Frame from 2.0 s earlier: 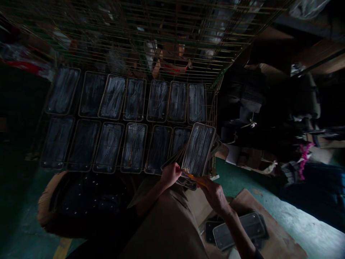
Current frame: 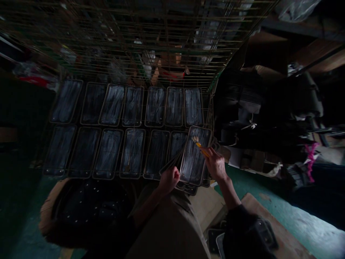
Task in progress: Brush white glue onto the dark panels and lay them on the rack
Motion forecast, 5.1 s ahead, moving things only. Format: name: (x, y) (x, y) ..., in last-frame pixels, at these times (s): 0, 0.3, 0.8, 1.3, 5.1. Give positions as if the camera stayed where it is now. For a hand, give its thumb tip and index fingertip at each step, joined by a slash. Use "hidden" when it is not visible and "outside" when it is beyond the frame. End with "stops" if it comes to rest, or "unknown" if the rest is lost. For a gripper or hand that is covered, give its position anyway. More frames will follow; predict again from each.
orange-handled glue brush: (201, 147) (195, 175) (214, 150) (216, 156) (209, 146)
left hand: (177, 175)/(178, 175) (177, 175)/(178, 175) (178, 176)/(178, 176) (179, 176)/(179, 177) (159, 177)/(157, 177)
right hand: (204, 154)/(200, 149) (201, 183)/(195, 178) (219, 159)/(216, 153) (221, 163)/(220, 159) (210, 155)/(210, 148)

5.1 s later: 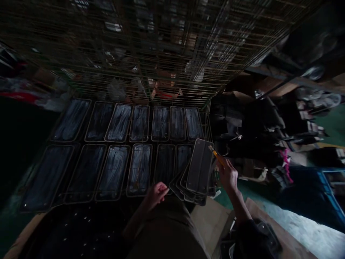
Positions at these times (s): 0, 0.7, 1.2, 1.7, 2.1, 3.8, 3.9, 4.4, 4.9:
orange-handled glue brush: (216, 155) (212, 184) outside outside outside outside (294, 245) (229, 160) (219, 167)
dark rectangular panel with tan edging: (200, 166) (204, 166) (211, 169) (218, 178) (218, 181) (214, 175) (213, 175) (209, 171) (207, 171)
left hand: (175, 188)/(171, 189) (190, 184)/(185, 185) (195, 187)/(188, 186) (201, 197)/(191, 190) (201, 196)/(192, 190) (196, 190)/(192, 187) (195, 190)/(192, 187) (192, 187)/(189, 188) (190, 187)/(189, 188)
right hand: (219, 162)/(217, 157) (218, 193)/(211, 187) outside unknown

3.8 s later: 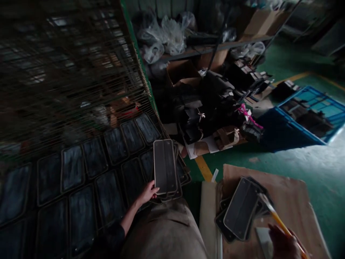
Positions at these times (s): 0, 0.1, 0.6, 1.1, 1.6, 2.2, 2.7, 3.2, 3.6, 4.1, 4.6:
orange-handled glue brush: (277, 217) (242, 188) (166, 148) (165, 157) (164, 166) (161, 185) (153, 147) (156, 189) (156, 187) (170, 174) (170, 158)
dark rectangular panel with tan edging: (165, 167) (164, 167) (157, 166) (155, 167) (155, 167) (153, 166) (153, 167) (151, 167) (151, 166) (154, 165) (155, 164)
left hand: (161, 188)/(160, 187) (161, 188)/(159, 188) (157, 188)/(155, 190) (156, 189)/(155, 190) stops
right hand: (289, 237)/(285, 230) (251, 201)/(250, 193) (169, 152)/(166, 149) (169, 162)/(166, 158) (169, 170)/(166, 166) (167, 192)/(162, 189) (155, 151)/(154, 147) (163, 194)/(158, 193) (162, 192)/(159, 189) (174, 180)/(175, 176) (173, 160)/(174, 157)

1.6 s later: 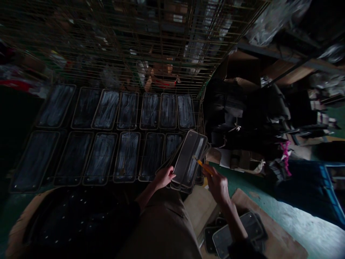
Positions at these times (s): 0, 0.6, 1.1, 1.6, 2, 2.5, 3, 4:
orange-handled glue brush: (202, 164) (188, 179) (197, 139) (182, 180) (182, 177) (201, 174) (209, 159) (210, 143)
right hand: (206, 172)/(203, 166) (193, 189)/(188, 183) (199, 144)/(197, 139) (189, 189)/(183, 184) (187, 186)/(184, 181) (205, 184)/(204, 178) (214, 164)/(213, 161) (212, 146)/(211, 142)

